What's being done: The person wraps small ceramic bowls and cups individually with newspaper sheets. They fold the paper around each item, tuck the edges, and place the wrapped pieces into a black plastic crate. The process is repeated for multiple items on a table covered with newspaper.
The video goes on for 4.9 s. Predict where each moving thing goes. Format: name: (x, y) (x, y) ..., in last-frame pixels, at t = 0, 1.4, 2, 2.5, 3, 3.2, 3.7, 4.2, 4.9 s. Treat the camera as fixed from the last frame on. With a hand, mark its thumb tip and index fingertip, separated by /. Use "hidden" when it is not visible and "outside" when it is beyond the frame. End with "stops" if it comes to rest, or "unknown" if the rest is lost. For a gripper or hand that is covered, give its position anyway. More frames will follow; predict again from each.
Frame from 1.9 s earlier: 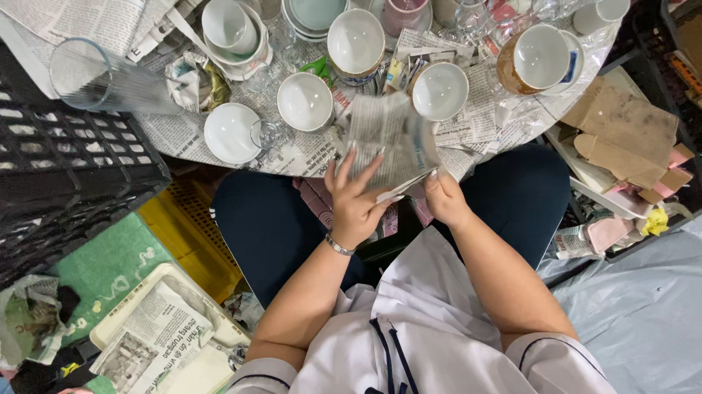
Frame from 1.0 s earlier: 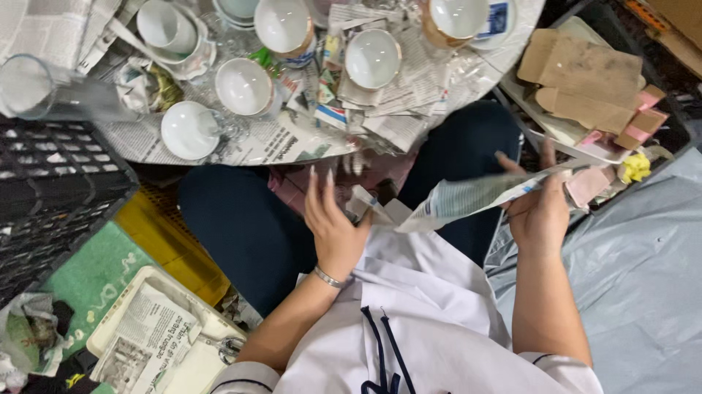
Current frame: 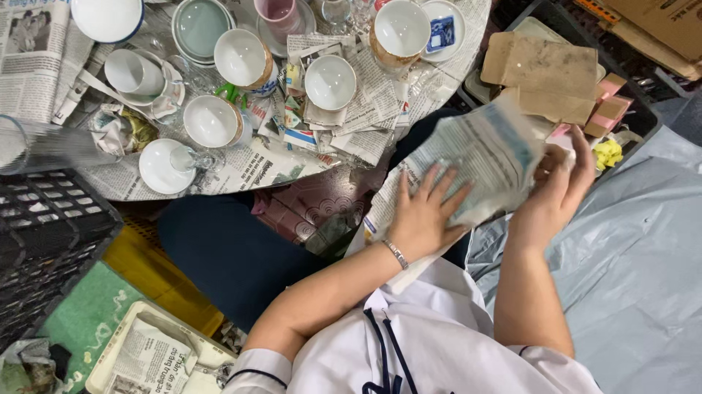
newspaper sheet with blue print: (466, 170) (435, 205) (434, 208) (435, 194) (440, 174) (439, 173) (472, 182) (433, 197) (444, 184)
pink ceramic cup: (279, 14) (279, 14) outside (315, 62) (443, 227) (451, 229) (439, 227) (443, 224) (444, 214)
left hand: (470, 227)/(473, 181) (313, 50)/(309, 36) (286, 9)/(279, 1) (320, 108)/(299, 114) (428, 242)/(419, 237) (433, 246)/(416, 240) (432, 245)/(422, 233) (429, 249)/(423, 207) (433, 240)/(428, 204)
right hand: (564, 164)/(571, 142) (437, 176)/(457, 141) (438, 177)/(456, 143) (443, 163)/(464, 130) (445, 158)/(464, 125) (459, 160)/(467, 142) (445, 254)/(450, 232) (455, 239)/(455, 204) (480, 213)/(468, 191)

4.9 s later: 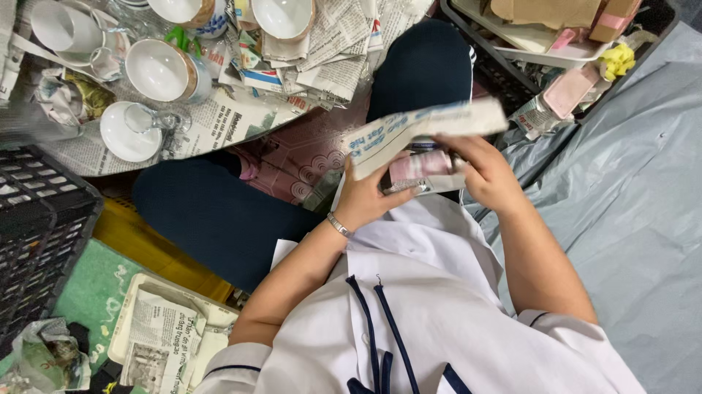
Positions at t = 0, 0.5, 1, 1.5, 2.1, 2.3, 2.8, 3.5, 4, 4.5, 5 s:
newspaper sheet with blue print: (417, 134) (399, 135) (418, 154) (431, 159) (422, 134) (427, 137) (435, 131) (403, 116) (376, 121) (296, 187) (302, 196)
pink ceramic cup: (419, 167) hidden hidden hidden hidden hidden hidden hidden hidden (279, 201) hidden
left hand: (412, 196)/(403, 158) (413, 161)/(403, 133) (405, 182)/(392, 141) (417, 202)/(428, 163) (437, 192)/(419, 159) (438, 196)/(423, 145) (421, 178)/(420, 131) (378, 191)/(363, 160) (389, 190)/(386, 141) (355, 214)/(305, 147) (349, 236)/(317, 179)
right hand: (458, 162)/(443, 139) (432, 187)/(420, 179) (432, 206)/(427, 157) (438, 199)/(431, 154) (441, 194)/(439, 152) (442, 190)/(437, 143) (443, 176)/(445, 148) (427, 145)/(431, 90) (382, 166)/(411, 113) (345, 198)/(320, 153) (328, 240)/(319, 212)

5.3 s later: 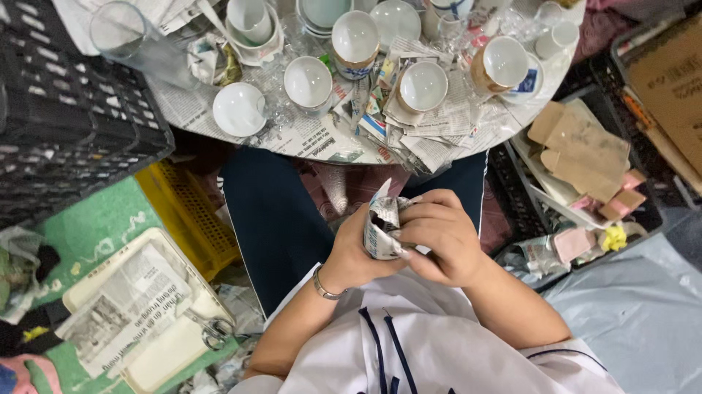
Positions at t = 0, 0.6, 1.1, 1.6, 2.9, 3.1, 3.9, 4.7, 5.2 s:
newspaper sheet with blue print: (383, 222) (401, 221) (404, 197) (400, 200) (413, 216) (411, 213) (413, 215) (384, 214) (407, 181)
left hand: (409, 259)/(395, 211) (422, 242)/(394, 195) (404, 216)/(380, 180) (402, 217)/(384, 180) (416, 233)/(411, 191) (419, 236)/(410, 194) (415, 234)/(411, 193) (406, 217)/(412, 197) (403, 227)/(429, 203)
right hand: (397, 249)/(400, 230) (413, 223)/(438, 205) (387, 243)/(407, 209) (395, 212)/(418, 196) (402, 241)/(422, 226) (400, 238)/(420, 231) (402, 243)/(408, 220) (407, 252)/(410, 190) (408, 217)/(425, 179)

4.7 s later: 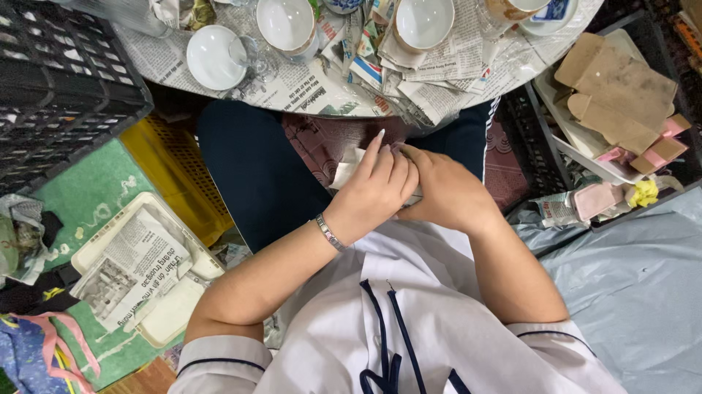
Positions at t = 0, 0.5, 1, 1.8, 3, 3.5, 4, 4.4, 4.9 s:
newspaper sheet with blue print: (373, 175) (400, 138) (373, 164) (385, 187) (385, 191) (383, 192) (400, 192) (399, 189) (411, 201)
pink ceramic cup: hidden hidden (374, 161) (380, 186) (382, 193) hidden hidden hidden hidden
left hand: (398, 178)/(403, 156) (394, 189)/(420, 162) (417, 188)/(396, 137) (414, 208)/(384, 157) (417, 207)/(387, 161) (413, 198)/(378, 158) (399, 182)/(381, 161) (404, 186)/(386, 162) (415, 191)/(396, 171)
right hand: (398, 216)/(402, 148) (401, 178)/(421, 135) (381, 204)/(410, 152) (395, 210)/(413, 197) (396, 201)/(385, 174) (397, 199)/(386, 175) (391, 184)/(399, 179) (400, 183)/(392, 168) (408, 186)/(395, 171)

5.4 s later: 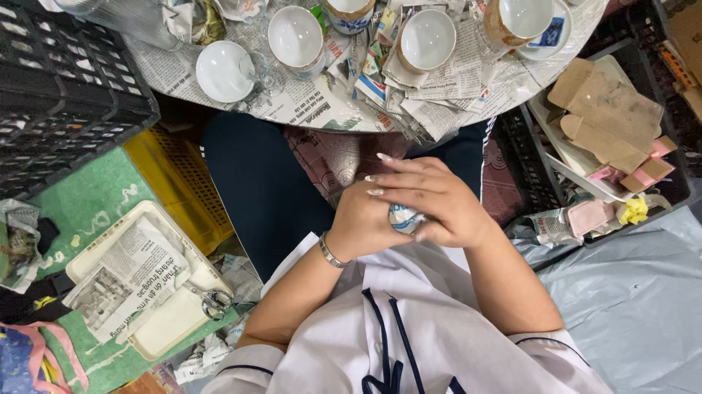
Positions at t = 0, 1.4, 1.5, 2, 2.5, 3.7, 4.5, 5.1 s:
newspaper sheet with blue print: (404, 217) (398, 210) (397, 210) (390, 192) (387, 187) (153, 12) outside outside
left hand: (421, 230)/(410, 206) (409, 228)/(391, 180) (410, 227)/(388, 179) (404, 205)/(368, 168) (417, 214)/(326, 152) (188, 11)/outside outside (241, 35)/(168, 1)
right hand: (409, 237)/(384, 195) (390, 218)/(382, 185) (388, 219)/(385, 178) (380, 196)/(381, 168) (426, 154)/(393, 144) (367, 142)/(341, 139) (361, 173)/(345, 166) (379, 158)/(375, 147)

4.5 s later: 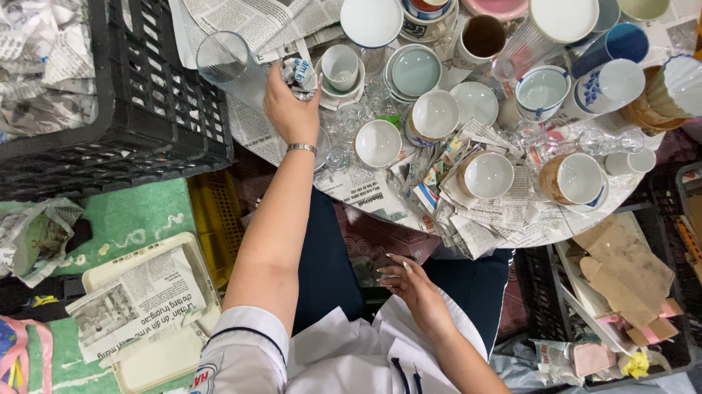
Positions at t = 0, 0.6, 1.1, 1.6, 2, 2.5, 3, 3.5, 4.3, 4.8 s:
newspaper sheet with blue print: (297, 74) (306, 98) stops
small white bowl with orange patterned outside: (487, 175) (487, 175) (487, 175) (502, 187) (504, 185) (511, 188) (502, 185) (498, 181) stops
folded newspaper sheet with blue advert: hidden hidden (474, 197) (474, 197) (477, 180) (475, 181) (450, 214) (429, 260) (470, 274) (466, 286)
left hand: (320, 84)/(277, 63) (345, 136)/(303, 106) (421, 235)/(413, 204) (459, 221)/(442, 181) (465, 199)/(449, 183) (443, 189)/(438, 192) (416, 225)/(412, 230) (422, 270)/(401, 273) (380, 262)/(394, 253) (410, 296)/(423, 262)
right hand: (409, 270)/(393, 257) (430, 263)/(427, 250) (465, 224)/(509, 190) (493, 214)/(500, 211) (495, 210)/(502, 206) (502, 214)/(510, 209) (477, 210)/(504, 194) (437, 282)/(437, 252) (513, 272)/(510, 265) (516, 274)/(520, 261)

